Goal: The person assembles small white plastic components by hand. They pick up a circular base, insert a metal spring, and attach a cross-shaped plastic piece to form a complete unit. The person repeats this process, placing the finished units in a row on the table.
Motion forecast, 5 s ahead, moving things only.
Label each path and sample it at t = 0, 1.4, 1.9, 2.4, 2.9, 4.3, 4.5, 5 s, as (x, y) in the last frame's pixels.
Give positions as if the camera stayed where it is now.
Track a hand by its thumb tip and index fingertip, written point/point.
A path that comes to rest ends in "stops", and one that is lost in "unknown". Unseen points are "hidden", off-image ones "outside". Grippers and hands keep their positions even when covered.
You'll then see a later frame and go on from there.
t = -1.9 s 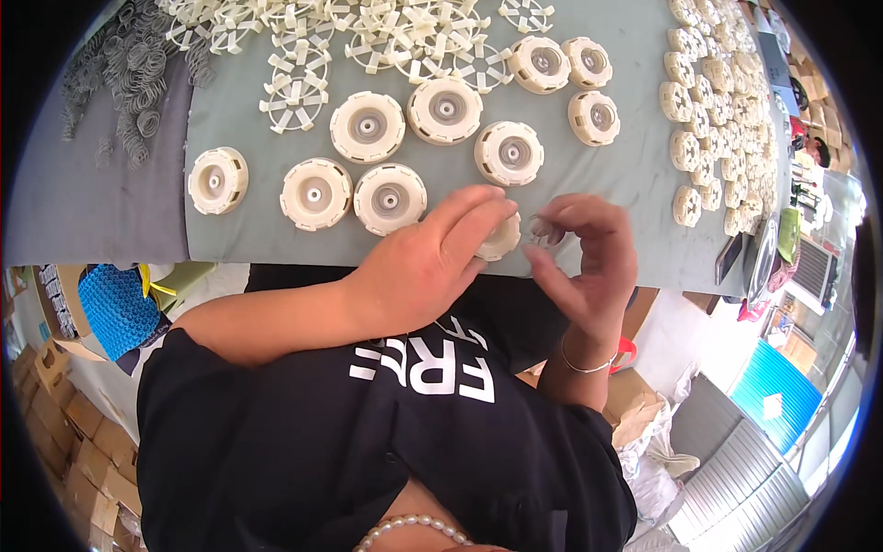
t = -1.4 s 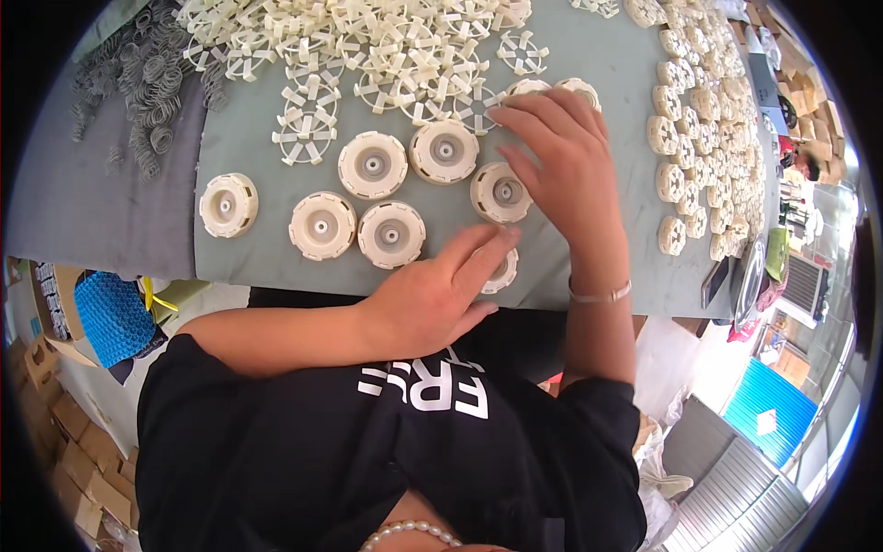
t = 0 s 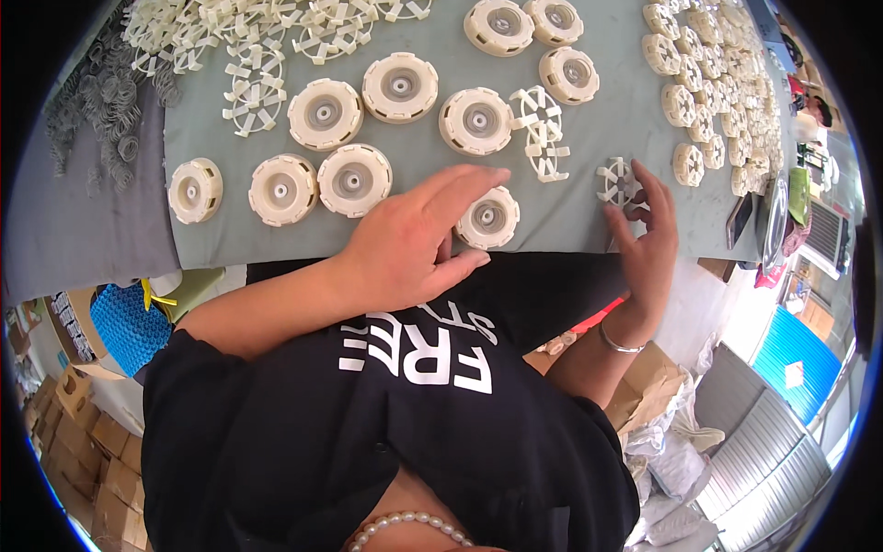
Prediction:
round white plastic base: (487, 217) (674, 162) stops
round white plastic base: (477, 121) (491, 150) (498, 191) (495, 194) hidden (479, 186) (629, 110) (636, 57)
white cross-shaped plastic piece: (618, 182) (676, 162) stops
white cross-shaped plastic piece: (535, 113) (527, 115) (589, 110) (598, 138) (531, 189) (479, 184) (629, 107) (637, 56)
white cross-shaped plastic piece: (546, 156) (536, 158) (574, 150) (582, 186) hidden (444, 197) (451, 190) (586, 146)
left hand: (472, 259)/(505, 176) (464, 190)/(486, 115) (478, 225)/(508, 147) (503, 244)/(522, 146) (497, 234)/(518, 168) (476, 201)/(467, 157) (491, 179)/(485, 141) (542, 110)/(570, 53)
right hand: (608, 210)/(637, 164) (520, 140)/(553, 105) (570, 132)/(606, 100) (581, 169)/(615, 126) (513, 240)/(549, 149) (496, 227)/(508, 166) (583, 182)/(624, 133) (535, 164)/(570, 120)

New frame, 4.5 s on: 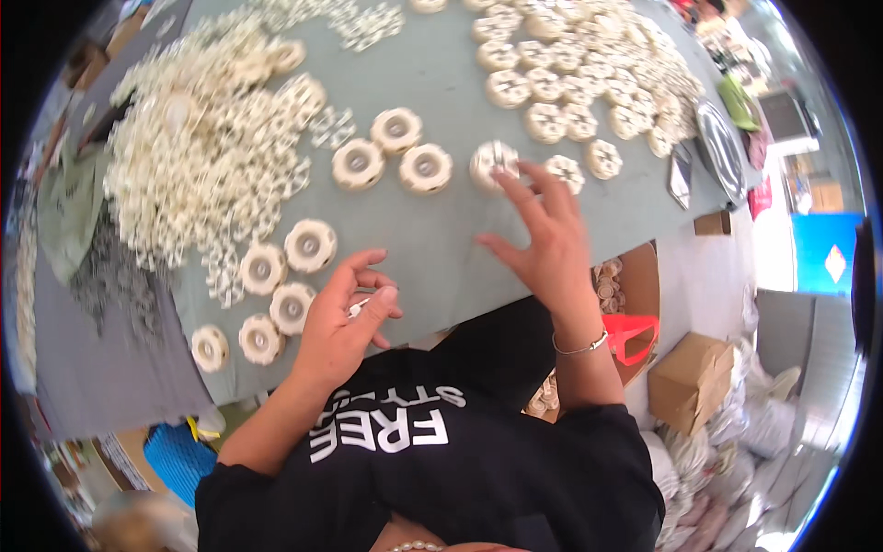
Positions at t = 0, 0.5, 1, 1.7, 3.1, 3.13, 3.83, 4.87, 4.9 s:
round white plastic base: (494, 166) (484, 114) (484, 114) (484, 114) (484, 114) (484, 114) (484, 114) hidden hidden
round white plastic base: (425, 168) (426, 171) (425, 255) (435, 259) (526, 145) stops
round white plastic base: (357, 164) (357, 164) (357, 164) (357, 164) (416, 271) (414, 271) (417, 273) (481, 109) (481, 109)
round white plastic base: (396, 130) (396, 130) (396, 130) (396, 130) (396, 130) (396, 130) (396, 130) (407, 235) (406, 234)
white cross-shaped plastic piece: (494, 163) (485, 112) (485, 112) (485, 112) (485, 112) (485, 112) (485, 112) hidden hidden
white cross-shaped plastic piece: (359, 306) (445, 221) (464, 219) (438, 258) (525, 144) stops
white cross-shaped plastic piece: (331, 128) (331, 128) (331, 128) (331, 128) (466, 241) (466, 240) (416, 272) (482, 108) (482, 108)
left hand: (391, 286)/(389, 256) (426, 208)/(424, 152) (414, 285)/(431, 225) (418, 277)/(414, 231) (425, 310)/(410, 241) (425, 308)/(408, 241) (405, 284)/(398, 238) (410, 272)/(381, 213) (408, 271)/(382, 214)
right hand: (475, 250)/(482, 194) (444, 251)/(450, 204) (476, 244)/(487, 201) (440, 287)/(444, 238) (473, 272)/(463, 209) (477, 272)/(465, 212) (434, 297)/(418, 247) (343, 146)/(340, 104) (354, 152)/(350, 107)

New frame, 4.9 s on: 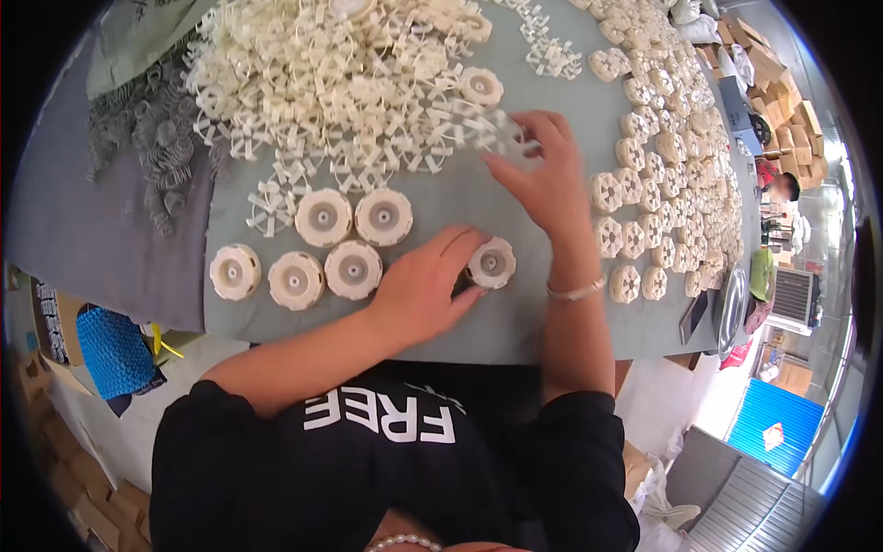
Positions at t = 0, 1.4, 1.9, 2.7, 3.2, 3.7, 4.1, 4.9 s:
round white plastic base: (491, 262) (491, 281) (599, 224) hidden hidden hidden hidden hidden
round white plastic base: hidden hidden hidden hidden (423, 12) (522, 165) (470, 292) (453, 284)
white cross-shaped plastic piece: (510, 138) (493, 283) (599, 224) hidden hidden hidden hidden hidden
white cross-shaped plastic piece: (477, 130) (524, 214) (524, 214) (524, 214) (524, 214) (524, 214) (530, 218) (557, 284)
left hand: (478, 296)/(486, 235) (477, 296)/(492, 250) (490, 301)/(489, 252) (491, 307)/(491, 275) (492, 301)/(494, 274) (494, 316)/(494, 298) (488, 323)/(490, 276) (225, 159)/(213, 131)
right hand: (488, 160)/(509, 117) (502, 313)/(501, 261) (580, 248)/(607, 216) (500, 80)/(494, 43) (394, 17)/(411, 0) (504, 177)/(507, 143) (535, 241)/(539, 218) (571, 267)/(575, 255)

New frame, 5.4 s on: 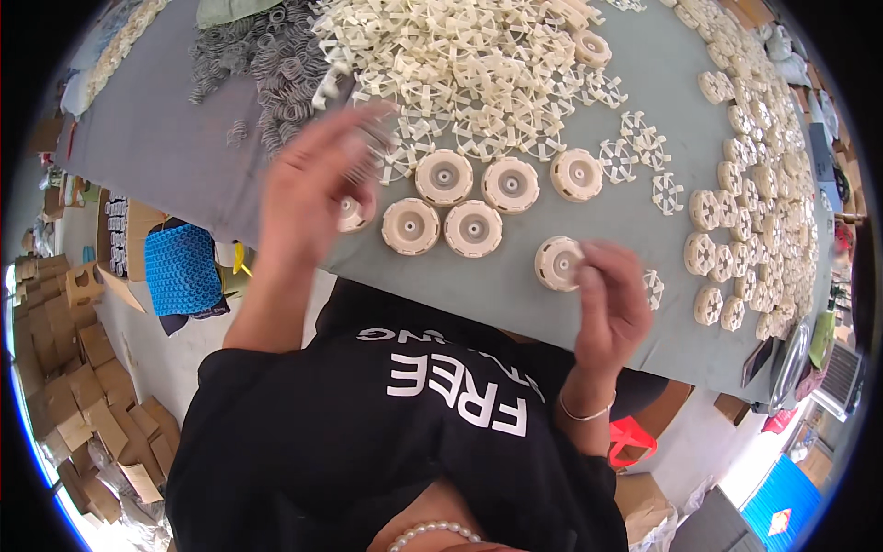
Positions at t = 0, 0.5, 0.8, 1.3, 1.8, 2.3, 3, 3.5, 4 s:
round white plastic base: hidden hidden hidden outside outside (632, 11) (598, 317) stops
bunch of metal springs: (364, 155) (501, 281) (535, 255) (557, 314) (563, 313) (558, 321) (553, 329) (553, 327) (555, 287)
left hand: (355, 143)/(379, 115) (514, 245)/(539, 255) (554, 274)/(569, 267) (574, 338)/(582, 327) (577, 337)/(581, 329) (571, 346)/(576, 335) (566, 353)/(571, 339) (564, 353)/(568, 343) (571, 304)/(578, 292)
right hand: (584, 271)/(589, 248) (541, 293)/(563, 257) (615, 177)/(615, 151) (572, 31)/(572, 1) (601, 49)/(594, 6) (664, 52)/(658, 52) (609, 68)/(590, 30) (608, 71)/(599, 39) (657, 118)/(662, 69)

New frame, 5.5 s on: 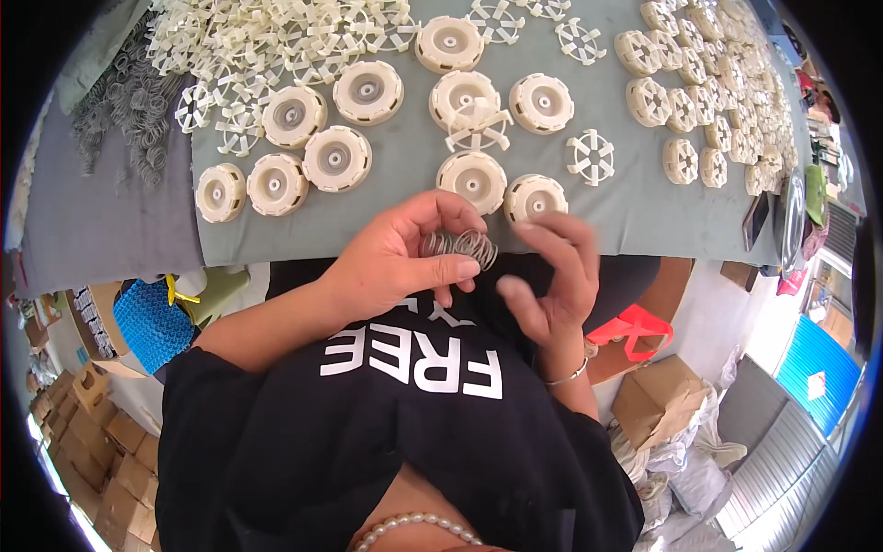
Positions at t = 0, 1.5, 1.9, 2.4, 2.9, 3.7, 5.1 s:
round white plastic base: (470, 182) (477, 185) (450, 195) (441, 207) (445, 207) (450, 208) (449, 199)
white cross-shaped plastic piece: (477, 131) (477, 131) (477, 131) (477, 131) (477, 131) (474, 154) (463, 210)
bunch of metal springs: (459, 248) (428, 218) (412, 226) (393, 236) (435, 204) hidden hidden
left hand: (472, 263)/(483, 231) (469, 224)/(467, 190) (445, 242)/(442, 211) (430, 243)/(428, 215) (416, 218)/(444, 178) (451, 254)/(447, 186) (437, 221)/(440, 162)
right hand: (488, 277)/(515, 224) (572, 121)/(575, 101) (552, 113)/(557, 102) (551, 109)/(562, 81) (451, 235)/(450, 191) (490, 170)/(503, 145) (472, 240)/(493, 181)

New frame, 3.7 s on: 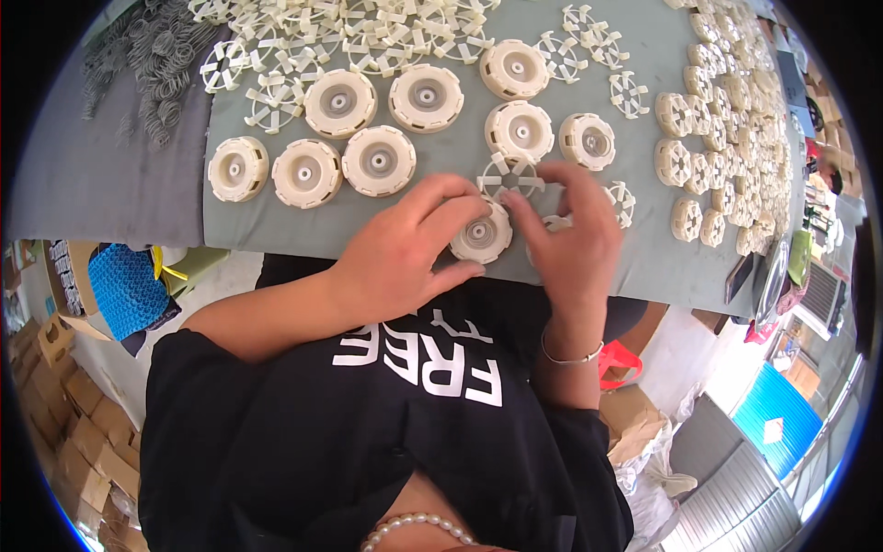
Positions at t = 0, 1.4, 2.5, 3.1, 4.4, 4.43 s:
round white plastic base: (552, 232) hidden (534, 242) (533, 244) (676, 164) (676, 164)
round white plastic base: (588, 141) (588, 141) (588, 141) (588, 141) (536, 249) (537, 249)
white cross-shaped plastic piece: (620, 204) (620, 204) (606, 225) (535, 243) (678, 163) (678, 163)
white cross-shaped plastic piece: (510, 181) (495, 236) hidden hidden hidden hidden
white cross-shaped plastic piece: (628, 94) (628, 94) (628, 94) (628, 94) (621, 236) (616, 239)
left hand: (470, 274)/(484, 209) (468, 242)/(481, 184) (525, 281)/(545, 210) (517, 247)/(538, 208) (515, 275)/(546, 226) (514, 276)/(545, 227)
right hand: (522, 199)/(542, 179) (494, 264)/(529, 214) (589, 250)/(621, 213) (516, 268)/(557, 228) (633, 219)/(618, 229) (631, 222)/(615, 231)

